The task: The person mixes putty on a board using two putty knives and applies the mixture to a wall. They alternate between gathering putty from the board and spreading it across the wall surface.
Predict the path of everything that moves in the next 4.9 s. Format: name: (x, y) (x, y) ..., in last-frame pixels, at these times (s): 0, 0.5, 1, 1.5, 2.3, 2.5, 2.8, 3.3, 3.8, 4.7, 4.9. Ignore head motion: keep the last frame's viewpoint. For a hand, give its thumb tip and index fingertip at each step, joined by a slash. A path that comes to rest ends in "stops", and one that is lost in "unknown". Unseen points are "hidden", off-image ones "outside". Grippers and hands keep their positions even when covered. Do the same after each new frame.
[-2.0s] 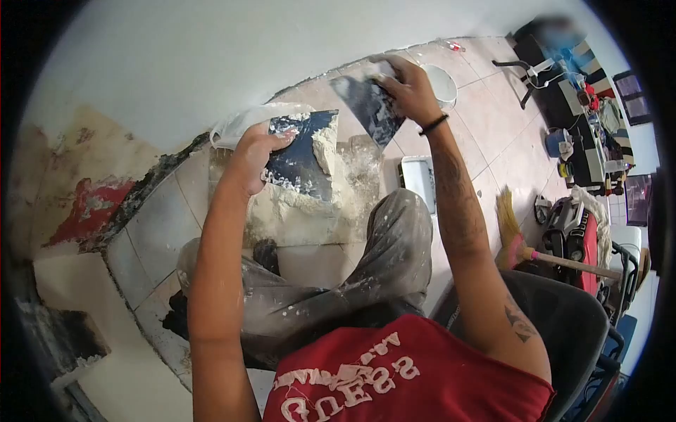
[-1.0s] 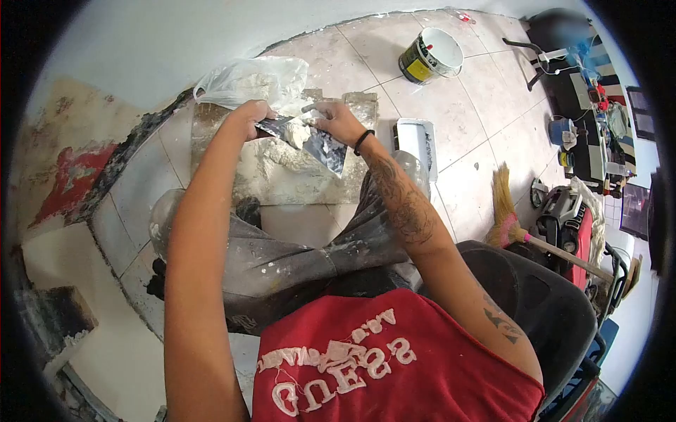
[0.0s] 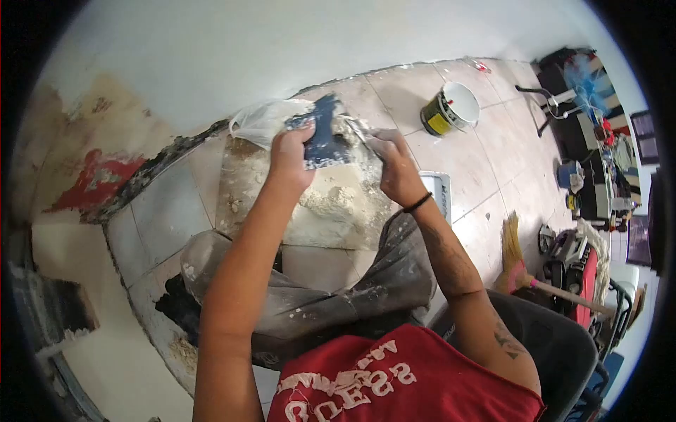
blue steel putty knife: (320, 134) (324, 115) (320, 130) (322, 137) (327, 134) (333, 136) (327, 132) (331, 131) (338, 131) (321, 161) (315, 164)
dark steel putty knife: (361, 137) (420, 127) (441, 133) (353, 174) (361, 163) (358, 142) (368, 160) (368, 143) (409, 136) (345, 168) (340, 191)
left hand: (308, 124)/(315, 119) (306, 108)/(312, 101) (314, 118)/(317, 116) (322, 127)/(321, 129) (324, 125)/(321, 128) (333, 127)/(330, 128) (324, 123)/(317, 125) (330, 121)/(323, 126) (328, 117)/(335, 117) (322, 141)/(318, 145) (314, 148)/(312, 148)
right hand: (386, 159)/(367, 140) (446, 146)/(438, 119) (447, 156)/(449, 123) (379, 195)/(352, 178) (394, 181)/(362, 171) (391, 160)/(362, 146) (396, 172)/(371, 163) (404, 159)/(380, 144) (419, 160)/(413, 127) (360, 173)/(343, 160) (349, 197)/(337, 183)

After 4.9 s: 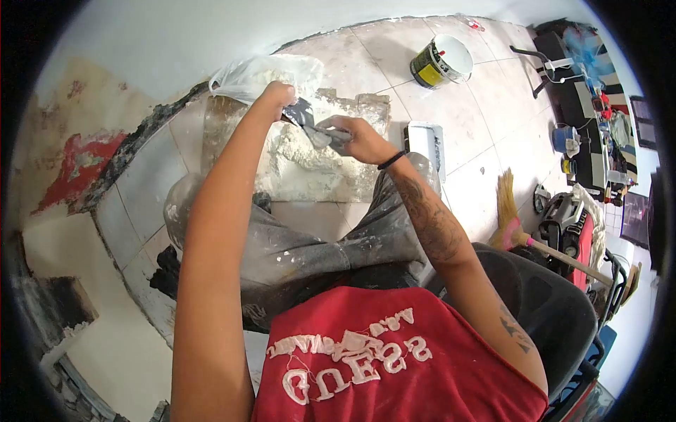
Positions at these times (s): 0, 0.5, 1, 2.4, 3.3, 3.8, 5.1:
blue steel putty knife: (299, 112) (321, 70) (293, 65) (303, 57) (176, 362) (225, 372) (185, 342)
dark steel putty knife: (325, 135) (388, 80) (369, 75) (379, 83) (268, 147) (156, 280) (132, 245)
left hand: (296, 96)/(294, 97) (308, 61)/(314, 57) (284, 60)/(286, 54) (298, 57)/(297, 49) (181, 375)/(167, 367) (222, 380)/(217, 373) (181, 347)/(182, 336)
right hand: (336, 141)/(322, 127) (399, 112)/(400, 63) (387, 92)/(369, 55) (395, 106)/(375, 68) (280, 132)/(262, 127) (152, 267)/(151, 273) (136, 240)/(132, 242)

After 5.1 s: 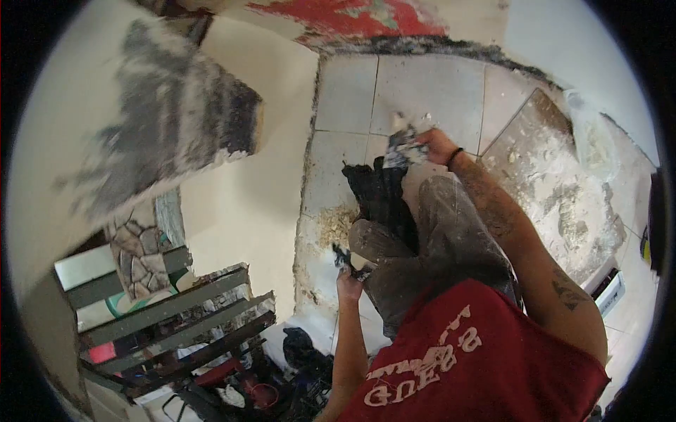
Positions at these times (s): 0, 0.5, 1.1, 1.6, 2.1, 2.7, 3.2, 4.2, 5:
blue steel putty knife: (353, 262) (384, 210) (377, 196) (379, 200) (379, 203) (380, 205) (379, 203) (370, 212) (328, 269)
dark steel putty knife: (405, 146) (355, 150) (266, 143) (263, 152) (264, 142) (269, 140) (272, 146) (361, 150) (370, 246)
left hand: (346, 263)/(354, 253) (367, 206)/(367, 209) (366, 190)/(366, 196) (368, 193)/(369, 199) (369, 194)/(369, 200) (370, 197)/(371, 201) (371, 195)/(370, 199) (359, 216)/(363, 209) (319, 277)/(315, 264)
right hand: (415, 146)/(408, 143) (365, 155)/(352, 153) (268, 154)/(267, 142) (268, 164)/(268, 145) (266, 156)/(265, 141) (269, 154)/(271, 137) (272, 158)/(271, 140) (370, 166)/(353, 142) (394, 241)/(351, 241)

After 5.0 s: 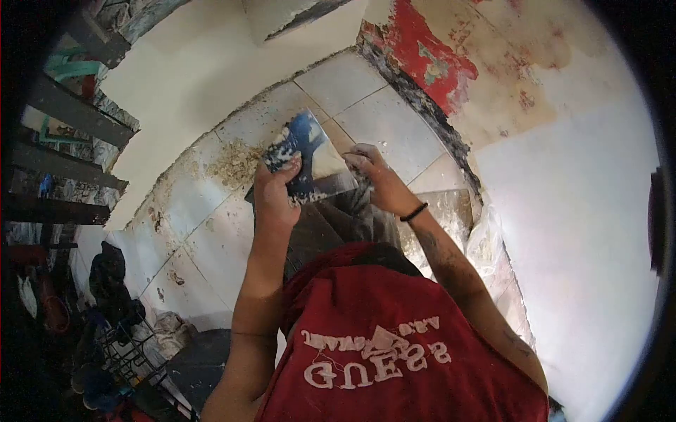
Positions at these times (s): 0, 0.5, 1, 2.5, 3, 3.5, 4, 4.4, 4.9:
dark steel putty knife: (357, 169) (339, 172) (358, 131) (284, 37) (285, 44) (281, 44) (280, 43) (279, 46) (289, 37)
left hand: (296, 158)/(291, 147) (307, 146)/(298, 137) (291, 156)/(275, 150) (299, 154)/(287, 158) (295, 154)/(284, 159) (299, 154)/(288, 157) (296, 156)/(287, 160) (295, 156)/(288, 158) (295, 160)/(287, 164)
right hand: (375, 180)/(352, 150) (369, 196)/(336, 164) (367, 149)/(362, 126) (276, 41)/(289, 37) (280, 47)/(286, 44) (272, 52)/(288, 44) (272, 47)/(282, 45) (271, 52)/(288, 45) (284, 40)/(294, 38)

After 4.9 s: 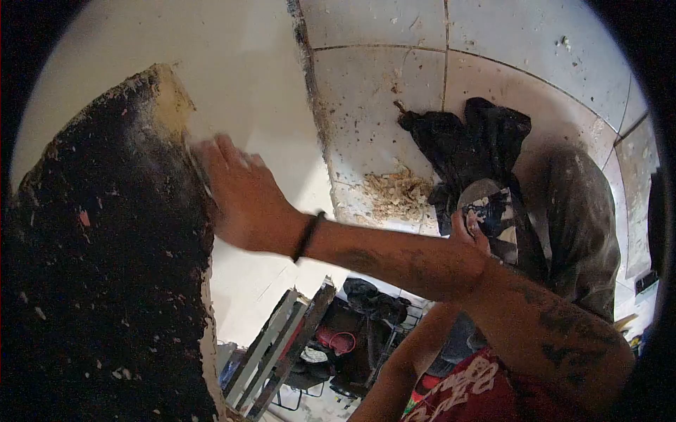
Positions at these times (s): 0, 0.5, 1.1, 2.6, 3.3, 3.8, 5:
blue steel putty knife: (493, 219) (492, 220) (493, 233) outside (499, 229) (509, 197) (506, 207)
dark steel putty knife: (201, 174) (202, 142) (549, 376) outside (523, 190) (234, 90) (210, 98)
left hand: (473, 215)/(464, 212) (466, 217)/(459, 212) (471, 245)/(471, 231) outside (490, 234)/(460, 215) (492, 210)/(476, 199) (488, 199)/(474, 185)
right hand: (213, 196)/(204, 150) (214, 170)/(204, 125) (562, 346)/(531, 387) outside (550, 192)/(529, 187) (242, 110)/(227, 82) (218, 131)/(210, 87)

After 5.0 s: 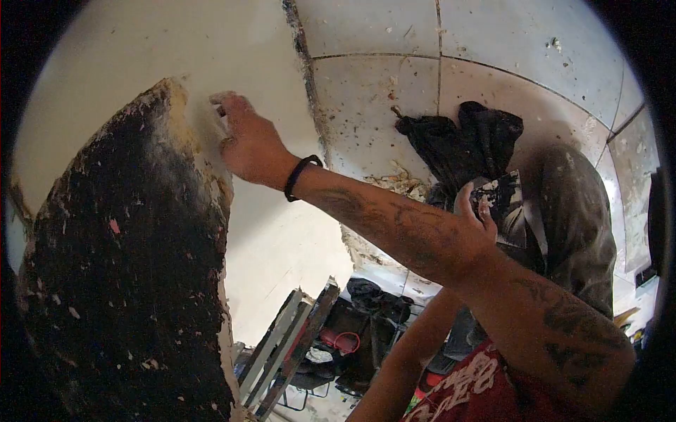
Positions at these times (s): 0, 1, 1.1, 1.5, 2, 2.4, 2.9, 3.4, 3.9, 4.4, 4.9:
blue steel putty knife: (500, 206) (495, 204) (499, 206) (483, 206) (462, 194) (475, 199) (467, 190) (473, 212) (589, 370) outside outside
dark steel putty knife: (219, 112) (193, 145) (196, 180) hidden (630, 274) (650, 262) (646, 257) (642, 260) hidden outside hidden
left hand: (482, 199)/(468, 186) (483, 200)/(471, 187) (480, 203)/(469, 190) (466, 210)/(461, 199) (453, 207)/(450, 194) (469, 212)/(466, 197) (462, 206)/(456, 193) (473, 232)/(458, 207) (577, 371)/(585, 372) outside outside
right hand: (227, 142)/(219, 101) (207, 183)/(201, 134) (219, 210)/(198, 154) (613, 165)/(611, 93) (626, 283)/(633, 271) unknown

